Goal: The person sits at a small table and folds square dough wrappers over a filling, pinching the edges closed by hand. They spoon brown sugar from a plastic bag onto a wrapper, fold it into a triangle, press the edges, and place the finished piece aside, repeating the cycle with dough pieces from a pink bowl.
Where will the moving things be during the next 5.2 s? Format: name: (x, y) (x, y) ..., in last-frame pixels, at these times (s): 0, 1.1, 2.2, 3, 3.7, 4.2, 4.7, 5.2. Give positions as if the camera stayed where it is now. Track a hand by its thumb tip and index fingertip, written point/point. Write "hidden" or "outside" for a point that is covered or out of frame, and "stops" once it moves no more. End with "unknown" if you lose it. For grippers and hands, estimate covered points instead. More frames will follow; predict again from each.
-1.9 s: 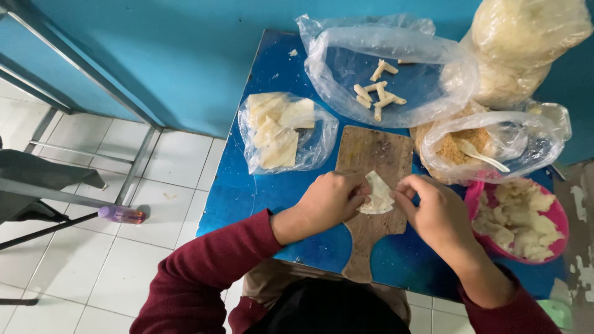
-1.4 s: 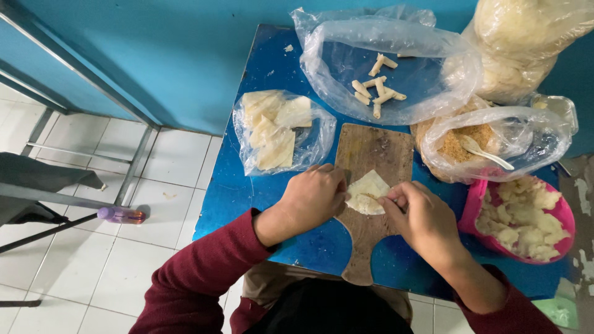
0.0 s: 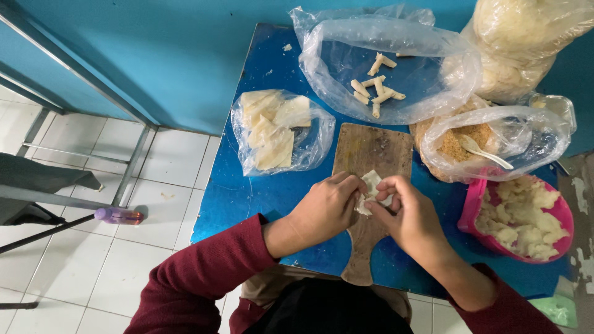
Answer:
left hand: (358, 196)/(362, 192) (369, 212)/(369, 197) (358, 194)/(358, 181) (354, 203)/(357, 194) (351, 194)/(354, 192) (350, 199)/(355, 190) (354, 194)/(360, 185) (355, 192)/(363, 181)
right hand: (368, 206)/(381, 190) (385, 203)/(386, 199) (365, 198)/(374, 198) (373, 200)/(369, 195) (366, 196)/(369, 189) (365, 196)/(368, 192) (368, 197)/(373, 191) (373, 196)/(368, 186)

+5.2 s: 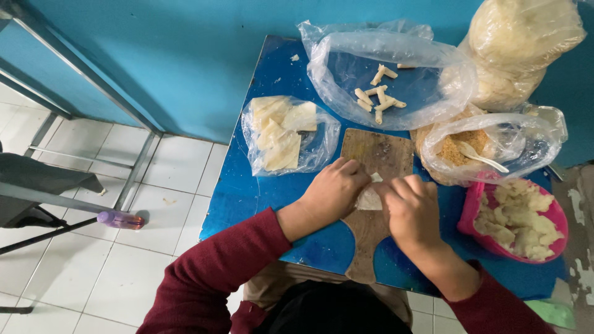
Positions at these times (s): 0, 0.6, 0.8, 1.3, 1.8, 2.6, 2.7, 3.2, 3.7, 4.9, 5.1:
small filled dough wrapper roll: (376, 180) (388, 167) (404, 147) (368, 85) stops
small filled dough wrapper roll: (369, 199) (369, 199) (369, 199) (388, 191) (383, 197) (383, 197) (383, 197) (383, 197) (375, 199) stops
white plastic spoon: (481, 159) (481, 159) (481, 159) (483, 156) (483, 148) (486, 142) (485, 145) (499, 158) (404, 197) (497, 137) (497, 137)
left hand: (361, 191)/(369, 180) (369, 190)/(365, 178) (371, 186)/(368, 180) (390, 215)/(386, 207) (376, 197)/(371, 190) (370, 195)/(364, 184) (369, 195)/(360, 181) (364, 199)/(359, 192) (358, 196)/(361, 179) (373, 196)/(378, 182) (371, 193)/(379, 185)
right hand: (379, 193)/(374, 184) (403, 170)/(399, 160) (422, 137)/(415, 135) (495, 159)/(502, 151) (490, 143)/(490, 139) (500, 143)/(494, 140) (498, 141)/(491, 138) (526, 163)/(519, 156) (427, 203)/(421, 193) (390, 198)/(400, 196) (385, 202)/(395, 193)

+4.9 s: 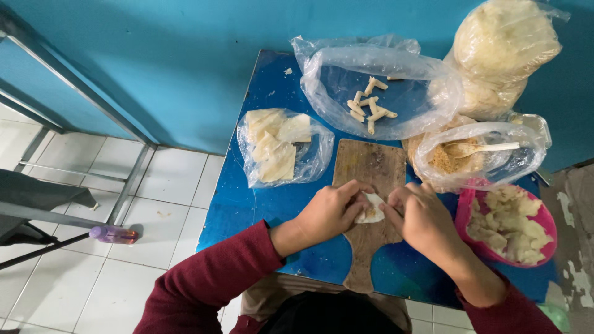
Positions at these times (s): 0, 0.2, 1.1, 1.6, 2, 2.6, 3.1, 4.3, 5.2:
small filled dough wrapper roll: (372, 209) (371, 208) (366, 205) (368, 197) (368, 194) (366, 191) (367, 188) (373, 173) (364, 86)
small stack of dough wrappers: (295, 129) (295, 129) (295, 129) (295, 129) (295, 129) (295, 129) (295, 129) (295, 129) (292, 108)
left hand: (366, 205)/(371, 191) (365, 202)/(372, 193) (359, 214)/(363, 211) (362, 209)/(363, 202) (362, 201)/(361, 193) (358, 196)/(360, 194) (360, 195)/(361, 187) (274, 153)/(279, 136) (314, 131)/(311, 123)
right hand: (383, 206)/(393, 204) (378, 211)/(388, 201) (377, 217)/(378, 204) (372, 213)/(378, 206) (372, 203)/(377, 197) (371, 198)/(375, 193) (372, 193)/(376, 189) (375, 178)/(377, 168) (390, 142)/(399, 114)

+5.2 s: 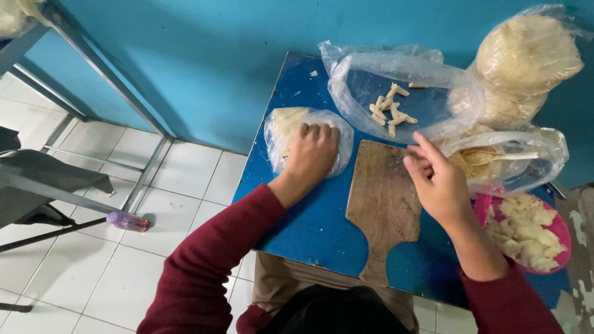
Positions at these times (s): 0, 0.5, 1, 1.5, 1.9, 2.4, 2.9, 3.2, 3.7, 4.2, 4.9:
small stack of dough wrappers: (316, 123) (388, 193) (383, 191) (378, 195) (369, 163) (385, 173) (389, 175) (388, 178) (389, 180) (387, 189) (360, 163)
left hand: (332, 143)/(331, 135) (378, 189)/(387, 178) (370, 208)/(386, 166) (360, 206)/(379, 161) (354, 173)/(361, 146) (373, 189)/(381, 154) (376, 195)/(382, 152) (376, 190)/(378, 152) (380, 192)/(380, 163) (377, 194)/(381, 168) (348, 165)/(353, 151)
right hand: (408, 159)/(418, 133) (397, 191)/(402, 172) (380, 209)/(388, 201) (394, 193)/(393, 192) (408, 176)/(413, 175) (383, 196)/(391, 182) (389, 193)/(395, 186) (387, 197)/(395, 185) (391, 197)/(395, 190) (406, 186)/(397, 186) (388, 204)/(390, 199)

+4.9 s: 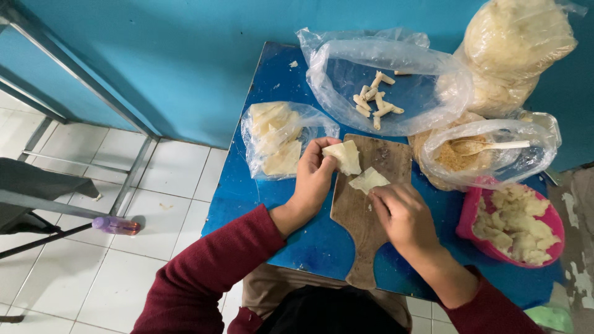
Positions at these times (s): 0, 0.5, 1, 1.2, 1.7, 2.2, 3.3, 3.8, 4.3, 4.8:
small stack of dough wrappers: (343, 156) (350, 163) (375, 176) (372, 170) (372, 183) (346, 156) (352, 160) (377, 171) (363, 168) (345, 146)
thin pale dough wrapper: hidden hidden hidden hidden hidden (403, 178) (365, 194) (366, 200) stops
thin pale dough wrapper: hidden hidden hidden hidden hidden hidden hidden hidden (396, 169) (365, 190)
left hand: (332, 158)/(337, 143) (344, 164)/(348, 148) (368, 180)/(369, 164) (361, 170)/(364, 159) (363, 178)/(371, 172) (340, 154)/(340, 148) (345, 154)/(344, 154) (368, 186)/(370, 168) (357, 178)/(357, 162) (340, 152)/(338, 139)
right hand: (373, 197)/(375, 192) (361, 196)/(369, 186) (391, 181)/(388, 178) (420, 169)/(415, 167) (385, 186)/(384, 180) (414, 175)/(416, 172) (362, 207)/(374, 197) (383, 189)/(388, 178) (412, 177)/(407, 175) (379, 226)/(374, 210)

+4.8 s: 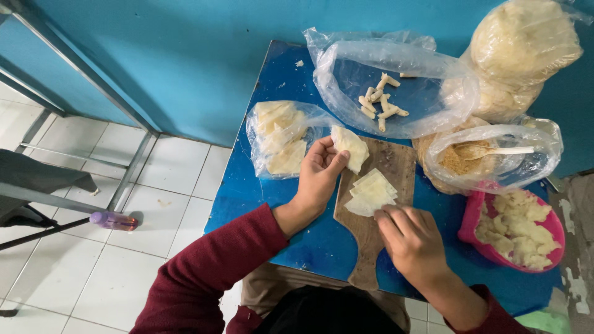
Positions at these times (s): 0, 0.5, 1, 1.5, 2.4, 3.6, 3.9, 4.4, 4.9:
small stack of dough wrappers: (350, 148) (373, 168) (362, 214) (321, 202) (359, 214) (370, 225) (370, 227) (363, 235) (327, 216)
thin pale dough wrapper: hidden hidden (392, 206) (372, 200) (372, 193) stops
thin pale dough wrapper: hidden hidden hidden hidden hidden hidden hidden (383, 230) (400, 201)
left hand: (345, 153)/(343, 140) (367, 172)/(367, 156) (356, 213)/(357, 197) (315, 204)/(313, 187) (350, 225)/(352, 205) (373, 243)/(367, 224) (360, 233)/(365, 229) (356, 239)/(358, 238) (311, 209)/(311, 213)
right hand: (382, 228)/(377, 212) (383, 215)/(397, 197) (406, 201)/(402, 197) (378, 194)/(383, 188) (369, 228)/(370, 221) (387, 229)/(387, 226) (377, 242)/(384, 234) (391, 234)/(387, 229) (403, 216)/(407, 212)

